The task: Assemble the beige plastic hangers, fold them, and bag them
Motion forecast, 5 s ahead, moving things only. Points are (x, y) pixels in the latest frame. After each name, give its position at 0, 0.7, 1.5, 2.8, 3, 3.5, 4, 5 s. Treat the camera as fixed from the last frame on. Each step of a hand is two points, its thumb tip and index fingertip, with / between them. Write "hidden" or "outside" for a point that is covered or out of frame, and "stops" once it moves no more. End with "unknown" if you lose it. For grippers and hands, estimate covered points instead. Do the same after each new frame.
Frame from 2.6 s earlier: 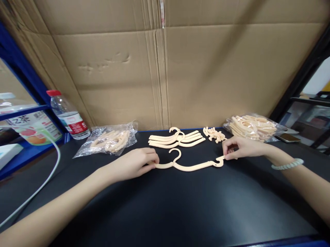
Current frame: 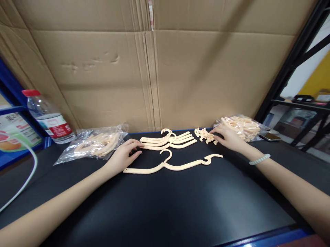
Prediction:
beige plastic hanger body: (170, 144) (169, 145) (170, 136) (170, 135) (170, 136) (171, 137) stops
small beige hanger end piece: hidden (212, 137) (213, 128) (211, 135) (209, 136) (207, 139) stops
left hand: (141, 151)/(145, 148) (144, 151)/(147, 150) (143, 145)/(140, 146) (141, 146)/(134, 149) stops
right hand: (213, 135)/(209, 135) (211, 136)/(207, 137) (220, 124)/(220, 123) (203, 143)/(204, 142) (203, 143)/(204, 144) (201, 145)/(203, 145) (200, 147)/(203, 146) (200, 145)/(206, 145)

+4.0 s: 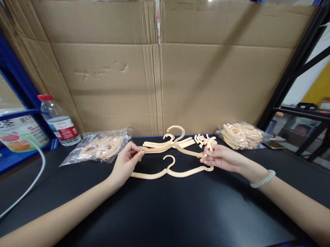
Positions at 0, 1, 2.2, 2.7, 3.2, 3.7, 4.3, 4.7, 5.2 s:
beige hanger with folding end: (168, 171) (168, 171) (168, 171) (168, 171) (167, 160) stops
beige plastic hanger body: (174, 143) (175, 144) (168, 166) (168, 171) (167, 163) stops
small beige hanger end piece: (209, 145) (209, 145) (219, 149) (214, 168) (209, 160) stops
left hand: (146, 152)/(139, 154) (145, 152)/(139, 154) (139, 169)/(134, 176) (138, 176)/(135, 183) (141, 163)/(139, 168) (149, 167)/(157, 167) (143, 159)/(147, 157) (140, 154)/(144, 152) (142, 152)/(145, 150)
right hand: (203, 153)/(206, 152) (203, 151)/(209, 152) (217, 149)/(214, 149) (212, 169)/(215, 166) (208, 157)/(209, 159) (201, 164)/(199, 161) (206, 147)/(206, 148) (211, 143)/(211, 148) (214, 140)/(213, 144)

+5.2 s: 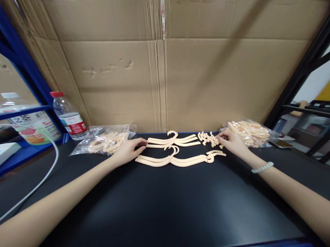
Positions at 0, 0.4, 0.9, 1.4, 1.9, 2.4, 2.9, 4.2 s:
beige plastic hanger body: (174, 142) (174, 142) (172, 130) (171, 125) (176, 135) (177, 137) (176, 138) (177, 140)
small beige hanger end piece: hidden (217, 138) (216, 138) (217, 130) (218, 132) (215, 136) (214, 138) (213, 139)
left hand: (146, 147)/(149, 145) (150, 147)/(150, 148) (150, 140)/(145, 142) (149, 144)/(141, 145) (150, 147)/(142, 147) stops
right hand: (217, 137)/(217, 140) (218, 138)/(217, 139) (216, 140)/(215, 140) (225, 130)/(225, 131) (210, 140)/(211, 140) (209, 142)/(209, 144) (209, 142)/(210, 146) (208, 146)/(209, 148)

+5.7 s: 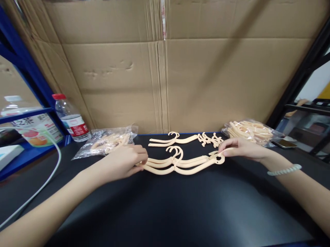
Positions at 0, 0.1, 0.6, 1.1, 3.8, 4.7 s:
small beige hanger end piece: (221, 157) (219, 158) (221, 165) (216, 162) (215, 158) (215, 158)
left hand: (142, 163)/(140, 168) (142, 165)/(141, 169) (145, 167)/(142, 166) (145, 162)/(144, 167) (158, 170)/(161, 170) (156, 143)/(158, 143)
right hand: (221, 155)/(219, 154) (220, 157)/(217, 157) (215, 155)/(215, 155) (216, 165)/(208, 156) (215, 143)/(213, 144) (220, 138)/(218, 140)

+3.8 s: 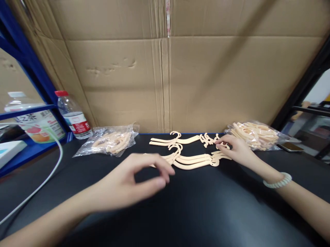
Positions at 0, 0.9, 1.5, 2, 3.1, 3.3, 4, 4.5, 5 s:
beige plastic hanger body: (177, 141) (178, 140) (175, 121) (176, 140) (174, 141) (175, 142) (174, 152) (174, 154) (174, 157)
small beige hanger end piece: hidden hidden (226, 138) (218, 142) (211, 134) (213, 129) (220, 142) (217, 144) (215, 146)
left hand: (159, 171)/(163, 171) (158, 143)/(159, 143) (159, 132)/(159, 132) (157, 158)/(156, 155) (156, 160)/(158, 155) (156, 159)/(157, 155) (155, 159)/(158, 158) stops
right hand: (218, 144)/(216, 145) (224, 139)/(221, 141) (226, 139)/(221, 137) (221, 147)/(212, 144) (223, 135)/(218, 135) (216, 142)/(215, 137) (211, 151)/(211, 149) (213, 153)/(213, 154) (210, 156)/(212, 155)

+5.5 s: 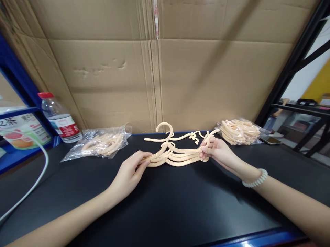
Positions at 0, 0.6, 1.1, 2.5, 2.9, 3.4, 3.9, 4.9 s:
beige plastic hanger body: (168, 144) (164, 142) (168, 161) (167, 165) (167, 164) (167, 164) (167, 165) (166, 167)
small beige hanger end piece: (208, 139) (213, 137) (214, 155) (216, 167) (211, 162) stops
left hand: (149, 159)/(153, 158) (146, 155)/(148, 156) (145, 163)/(146, 168) (148, 169)/(148, 172) (147, 169)/(148, 171) (148, 168)/(150, 170) (150, 171)/(153, 174) (145, 161)/(148, 161)
right hand: (198, 148)/(203, 147) (210, 135)/(208, 136) (214, 152)/(211, 151) (204, 164)/(203, 157) (204, 165)/(199, 152) (200, 154)/(197, 151) (204, 145)/(204, 149) (209, 141)/(208, 144)

